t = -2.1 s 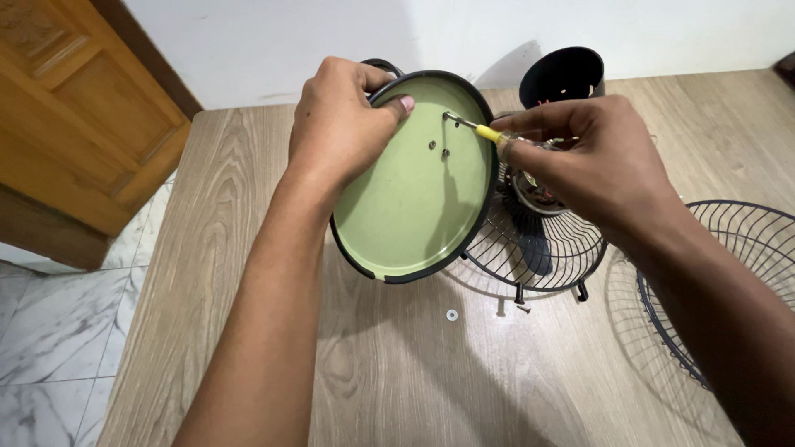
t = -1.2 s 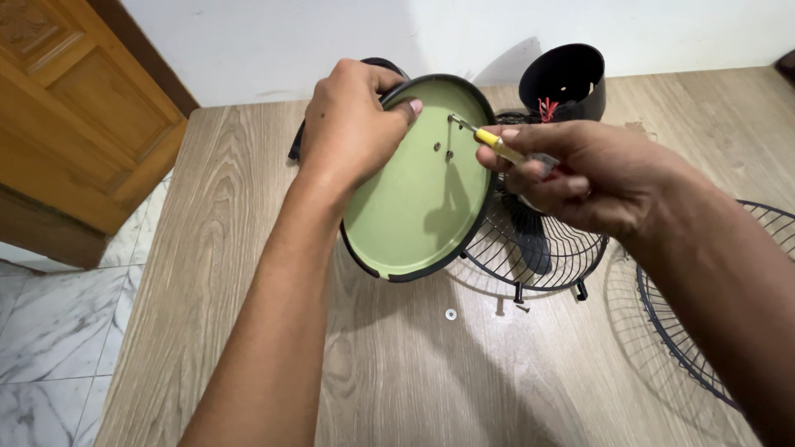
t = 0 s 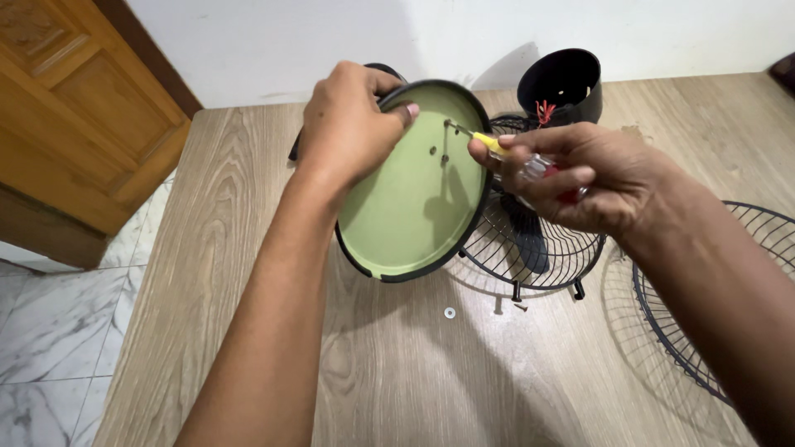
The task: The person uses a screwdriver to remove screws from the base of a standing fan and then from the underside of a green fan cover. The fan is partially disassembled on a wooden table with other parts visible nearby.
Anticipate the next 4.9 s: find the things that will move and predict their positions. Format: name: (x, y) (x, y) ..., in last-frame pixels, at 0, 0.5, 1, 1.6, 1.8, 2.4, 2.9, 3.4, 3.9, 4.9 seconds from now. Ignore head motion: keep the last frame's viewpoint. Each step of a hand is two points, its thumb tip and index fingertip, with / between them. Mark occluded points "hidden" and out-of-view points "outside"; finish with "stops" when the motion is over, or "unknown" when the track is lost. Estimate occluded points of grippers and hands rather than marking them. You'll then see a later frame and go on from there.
yellow and red screwdriver: (512, 155) (494, 145) (501, 157) (496, 148) (477, 139) (504, 153) (493, 148) (501, 158) (498, 152) (472, 140)
right hand: (514, 140)/(492, 144) (481, 155)/(466, 129) (511, 154)/(494, 136) (488, 164)/(474, 135) (494, 164)/(476, 137) (514, 142)/(500, 155) (475, 158)/(474, 136) (495, 139)/(486, 149) (495, 168)/(481, 141) (491, 161)/(481, 131)

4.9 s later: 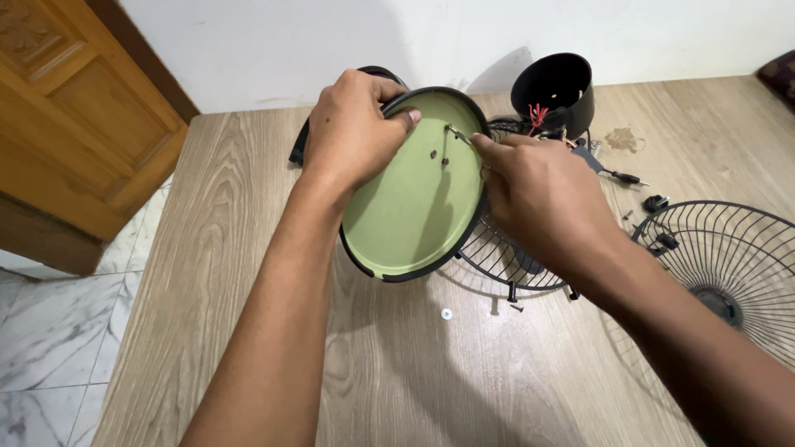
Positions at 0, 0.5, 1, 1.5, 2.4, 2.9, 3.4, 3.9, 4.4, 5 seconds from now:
yellow and red screwdriver: (470, 143) (507, 165) (499, 167) (505, 163) (509, 167) (495, 162) (492, 158) (496, 160) (507, 165) (498, 162)
right hand: (489, 164)/(478, 134) (501, 149)/(477, 147) (476, 181)/(461, 138) (509, 150)/(491, 146) (513, 146)/(490, 151) (502, 162)/(484, 149) (473, 163)/(470, 134) (496, 156)/(473, 140) (504, 139)/(475, 140) (503, 161)/(480, 138)

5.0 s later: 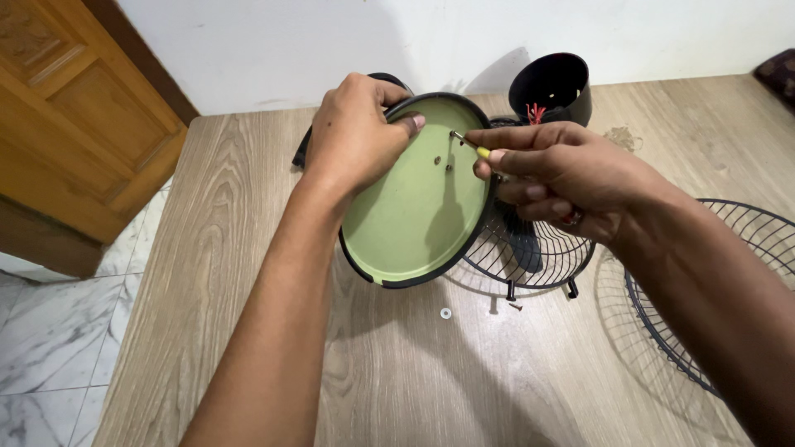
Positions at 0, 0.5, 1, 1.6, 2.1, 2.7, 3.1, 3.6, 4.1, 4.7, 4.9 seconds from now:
round green fan base with black bracket: (417, 191) (417, 192) (416, 193) (415, 192) (415, 195) (410, 196) (415, 203) (414, 210) (421, 220) stops
yellow and red screwdriver: (498, 163) (495, 166) (512, 169) (506, 163) (515, 173) (509, 168) (519, 151) (500, 155) (496, 156) (501, 155) (505, 149)
left hand: (418, 123)/(416, 113) (419, 124)/(415, 113) (417, 123)/(413, 115) (418, 121)/(412, 109) (416, 128)/(412, 126) (414, 125)/(412, 122) (419, 134)/(419, 133) (433, 148)/(421, 146) (387, 111)/(388, 151) (434, 172)/(437, 180) (432, 161)/(438, 170)
right hand: (503, 161)/(480, 138) (489, 182)/(477, 152) (506, 145)/(482, 144) (491, 175)/(473, 137) (491, 149)/(476, 161) (504, 180)/(492, 152) (464, 160)/(473, 160) (457, 170)/(462, 170) (460, 174)/(464, 174) (460, 170)/(462, 178) (458, 157)/(460, 169)

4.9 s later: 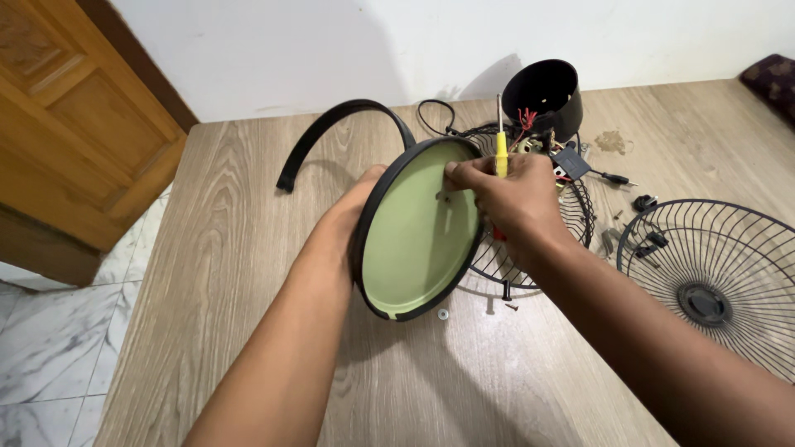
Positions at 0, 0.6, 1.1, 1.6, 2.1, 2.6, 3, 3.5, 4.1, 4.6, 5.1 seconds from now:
yellow and red screwdriver: (502, 161) (505, 166) (495, 178) (496, 166) (502, 169) (494, 184) (501, 194) (499, 194) (502, 200) (502, 191) (509, 195)
left hand: (429, 172)/(435, 180) (443, 144)/(449, 162) (445, 148)/(447, 167) (445, 149)/(452, 174) (444, 151)/(451, 170) (439, 140)/(450, 166) (441, 137)/(443, 162) (445, 144)/(445, 166) (443, 153)/(443, 170) (443, 148)/(441, 166) (435, 146)/(436, 165)
right hand: (455, 170)/(457, 181) (462, 163)/(462, 177) (466, 163)/(456, 184) (454, 166)/(460, 187) (466, 165)/(463, 177) (496, 149)/(473, 187) (501, 192)/(493, 188) (498, 195)/(494, 189) (492, 192)/(490, 195) (489, 197)/(494, 181) (511, 182)/(485, 175)

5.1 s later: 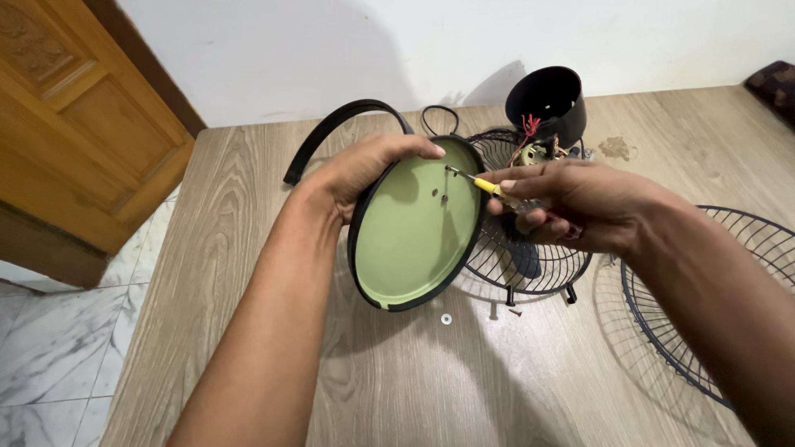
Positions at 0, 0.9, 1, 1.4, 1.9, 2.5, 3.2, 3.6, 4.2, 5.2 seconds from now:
yellow and red screwdriver: (507, 197) (493, 187) (503, 195) (501, 185) (503, 181) (508, 196) (494, 187) (510, 188) (491, 189) (496, 197)
right hand: (509, 184)/(484, 178) (492, 189)/(479, 172) (505, 192)/(485, 176) (515, 175)/(487, 174) (483, 194)/(464, 168) (501, 176)/(483, 197) (484, 195)/(478, 172) (507, 172)/(480, 180) (485, 203)/(468, 170) (490, 185)/(476, 185)

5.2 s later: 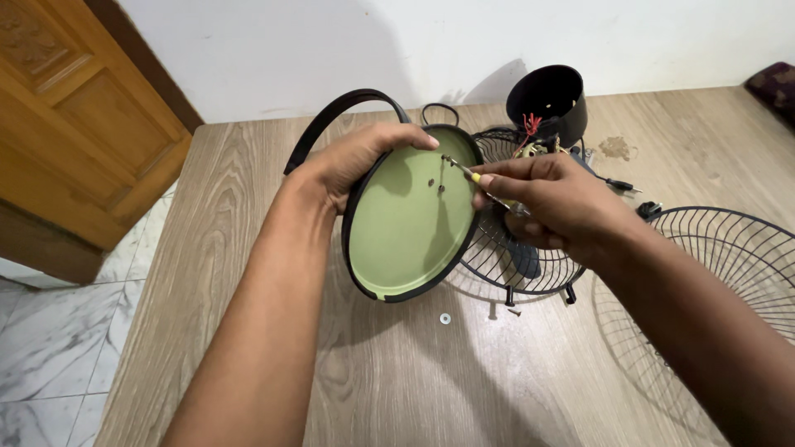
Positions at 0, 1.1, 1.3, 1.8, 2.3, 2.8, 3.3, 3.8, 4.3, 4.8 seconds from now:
yellow and red screwdriver: (497, 194) (509, 187) (509, 188) (499, 189) (492, 190) (511, 190) (495, 180) (521, 163) (495, 160) (483, 151)
left hand: (429, 140)/(435, 163) (431, 141)/(434, 163) (431, 142)/(434, 166) (435, 145)/(436, 167) (432, 145)/(433, 167) (430, 142)/(432, 165) (425, 136)/(427, 158) (428, 143)/(432, 161) (440, 150)/(449, 175) (438, 146)/(443, 166)
right hand: (491, 181)/(477, 181) (513, 164)/(484, 168) (506, 166)/(483, 170) (500, 179)/(478, 172) (484, 203)/(473, 178) (517, 175)/(489, 185) (504, 198)/(491, 176) (479, 153)/(491, 198) (459, 157)/(454, 184) (455, 165)/(471, 167)

